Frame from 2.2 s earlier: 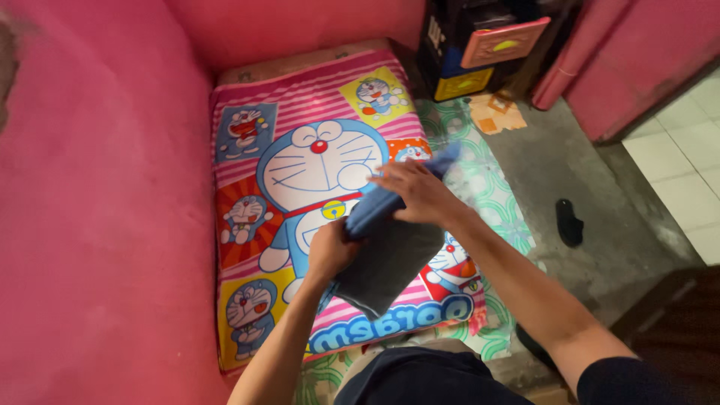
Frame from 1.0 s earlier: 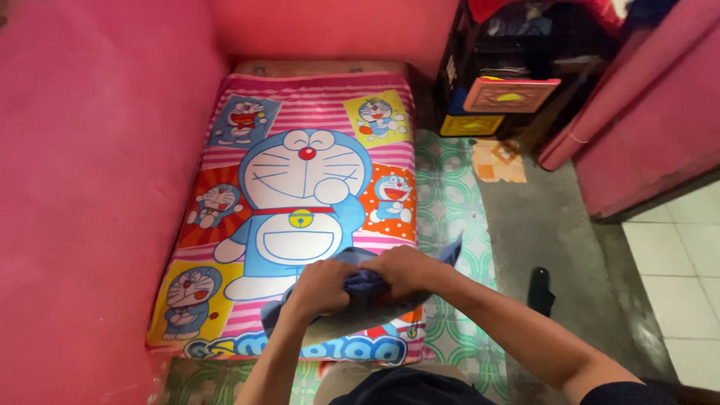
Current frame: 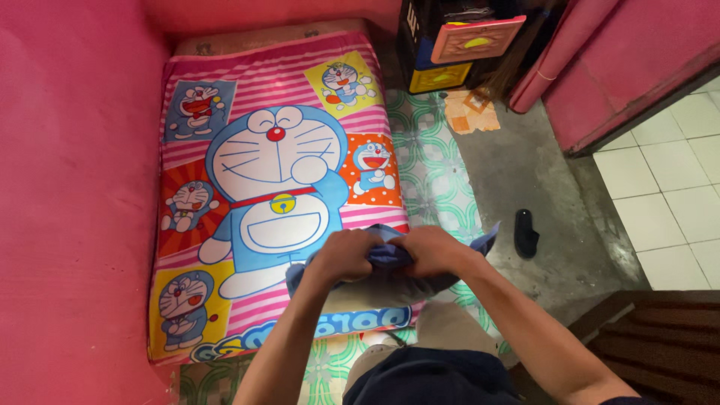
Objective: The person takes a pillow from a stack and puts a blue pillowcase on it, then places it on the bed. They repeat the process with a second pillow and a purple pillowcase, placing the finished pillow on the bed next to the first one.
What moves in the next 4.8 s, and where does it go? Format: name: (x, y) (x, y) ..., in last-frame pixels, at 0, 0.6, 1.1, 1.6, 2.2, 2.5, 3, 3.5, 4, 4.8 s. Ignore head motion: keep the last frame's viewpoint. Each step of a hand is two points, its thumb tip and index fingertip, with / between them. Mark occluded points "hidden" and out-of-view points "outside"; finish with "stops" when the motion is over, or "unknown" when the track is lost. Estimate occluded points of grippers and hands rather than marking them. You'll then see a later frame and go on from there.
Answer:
pillow in blue pillowcase: (382, 276) (402, 235) (452, 187) (432, 98) (359, 40) (325, 18) (290, 3) outside outside (189, 11)
left hand: (367, 265)/(380, 250) (399, 220)/(401, 200) (446, 157)/(449, 144) (423, 80)/(423, 66) (348, 10)/(344, 5) outside outside outside outside (312, 71)/(302, 76)
right hand: (398, 277)/(390, 251) (421, 223)/(412, 206) (465, 163)/(463, 153) (451, 71)/(437, 63) (375, 3)/outside outside outside outside outside (231, 8)/(228, 6)

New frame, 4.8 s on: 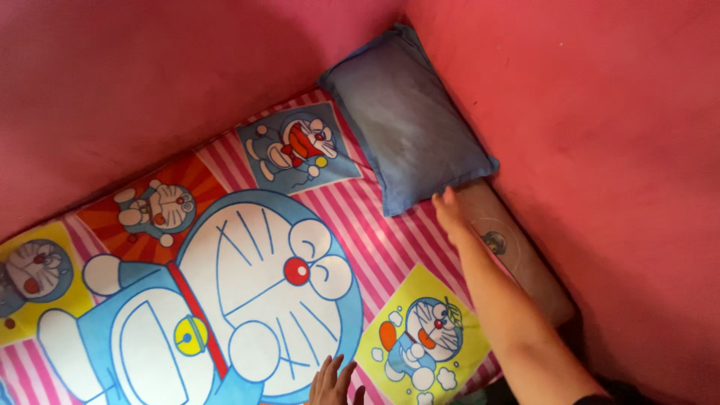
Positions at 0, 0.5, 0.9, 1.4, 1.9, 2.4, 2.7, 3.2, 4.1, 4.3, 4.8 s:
left hand: (359, 386)/(351, 362) (368, 396)/(361, 360) outside outside outside unknown
right hand: (434, 195)/(441, 183) (436, 314)/(444, 293) outside/(466, 378) outside outside unknown

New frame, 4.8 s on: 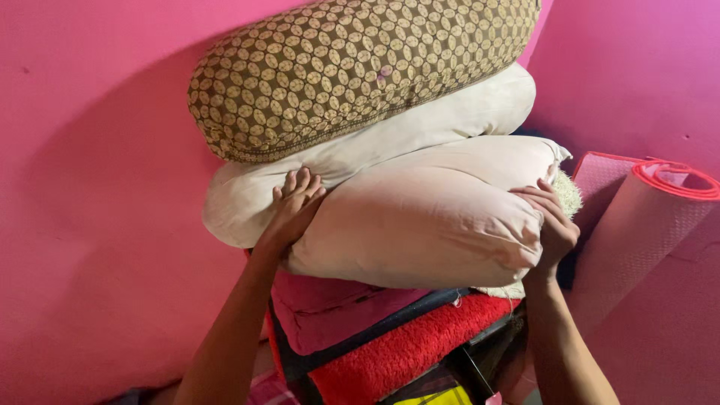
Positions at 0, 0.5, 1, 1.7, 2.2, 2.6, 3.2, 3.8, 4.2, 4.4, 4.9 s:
beige pillow: (422, 216) (409, 261) (404, 267) (410, 278) (409, 272) (417, 277) (448, 312) (460, 334) (473, 365) outside outside
left hand: (319, 194)/(316, 179) (318, 204)/(316, 182) (388, 203)/(364, 174) (384, 202)/(363, 179) (380, 197)/(361, 176) (374, 189)/(360, 174) (373, 196)/(359, 178) (419, 351)/(403, 298) (418, 349)/(417, 354) (456, 398)/(451, 404) outside
right hand: (509, 207)/(513, 196) (471, 309)/(446, 263) (423, 187)/(430, 167) (446, 203)/(430, 180) (443, 188)/(441, 184) (468, 191)/(467, 187) (476, 252)/(474, 247) (496, 280)/(500, 274) (511, 308)/(510, 304) (549, 338)/(550, 333) outside

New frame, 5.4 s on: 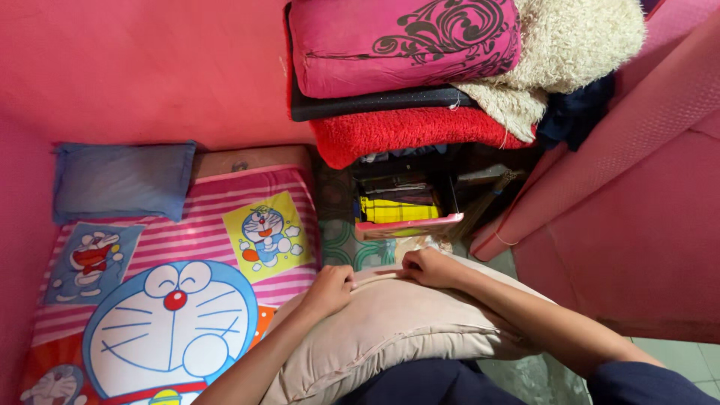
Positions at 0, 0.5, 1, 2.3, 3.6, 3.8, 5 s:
beige pillow: (399, 328) (392, 292) (390, 267) (386, 293) (388, 336) (382, 373) outside
purple patterned pillowcase: hidden hidden hidden (405, 170) (301, 243) (295, 312) outside
left hand: (355, 283)/(350, 282) (347, 271)/(345, 271) (337, 274)/(339, 272) (343, 270)/(340, 270) (331, 337)/(328, 339) (325, 391)/(325, 394) outside
right hand: (400, 274)/(407, 270) (377, 188)/(380, 186) (376, 155)/(381, 156) (417, 187)/(422, 190) (349, 278)/(319, 241) (340, 342)/(306, 309) outside

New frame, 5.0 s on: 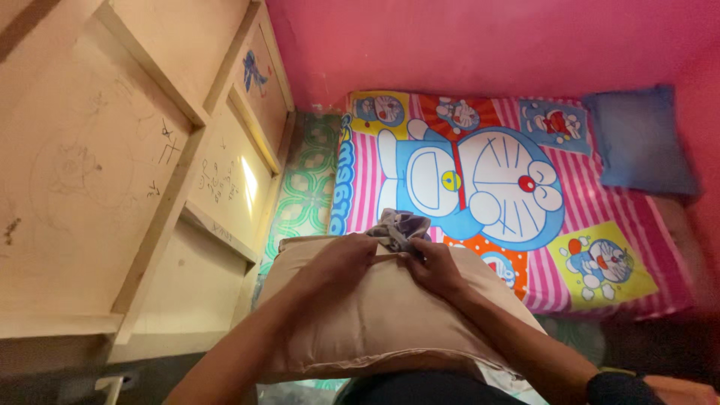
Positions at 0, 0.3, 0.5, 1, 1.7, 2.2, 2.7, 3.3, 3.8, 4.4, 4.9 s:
beige pillow: (388, 309) (370, 270) (367, 247) (369, 202) (350, 172) (358, 181) (428, 172) (430, 145) (416, 163) (425, 160) (428, 139)
purple patterned pillowcase: (399, 230) (376, 196) (370, 176) (396, 147) (401, 133) (425, 173) (503, 196) (483, 216) (468, 232) (472, 238) (643, 297)
left hand: (373, 258)/(371, 259) (345, 219)/(342, 222) (347, 200)/(343, 203) (364, 164)/(362, 165) (370, 140)/(371, 141) (385, 161)/(395, 161) (394, 183)/(429, 155) (465, 143)/(469, 145) (460, 150)/(488, 143) (488, 142)/(490, 146) (560, 43)/(555, 45)
right hand: (403, 256)/(405, 251) (378, 221)/(382, 217) (378, 202)/(383, 199) (392, 165)/(397, 165) (388, 151)/(393, 153) (408, 183)/(413, 187) (464, 174)/(463, 187) (496, 172)/(489, 177) (495, 176)/(486, 178) (516, 213)/(509, 219) (679, 271)/(699, 297)

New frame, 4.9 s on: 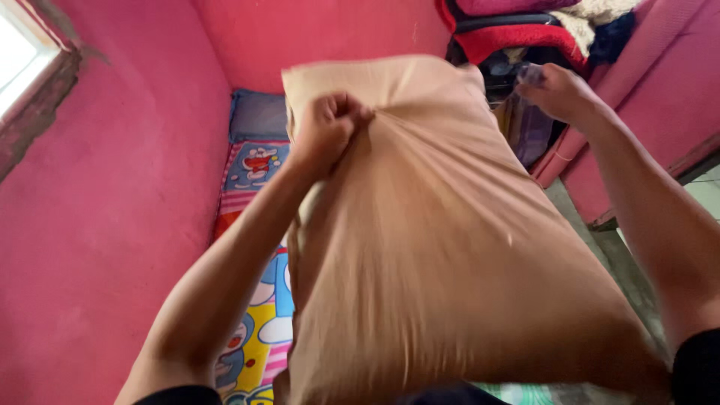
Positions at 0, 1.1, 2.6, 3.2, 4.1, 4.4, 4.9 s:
beige pillow: (433, 236) (427, 304) (433, 333) (434, 332) (435, 334) (437, 333) (441, 333)
purple patterned pillowcase: (526, 113) (407, 146) (390, 181) (395, 191) (391, 174) (388, 159) (385, 137)
left hand: (363, 114)/(366, 118) (397, 156)/(390, 153) (349, 161)/(353, 162) (363, 159)/(364, 165) (342, 129)/(367, 134) (344, 114)/(350, 106) (375, 127)/(376, 82)
right hand: (517, 92)/(525, 88) (407, 154)/(420, 146) (431, 169)/(429, 165) (423, 178)/(430, 158) (428, 132)/(425, 135) (429, 127)/(430, 136) (421, 132)/(420, 117)

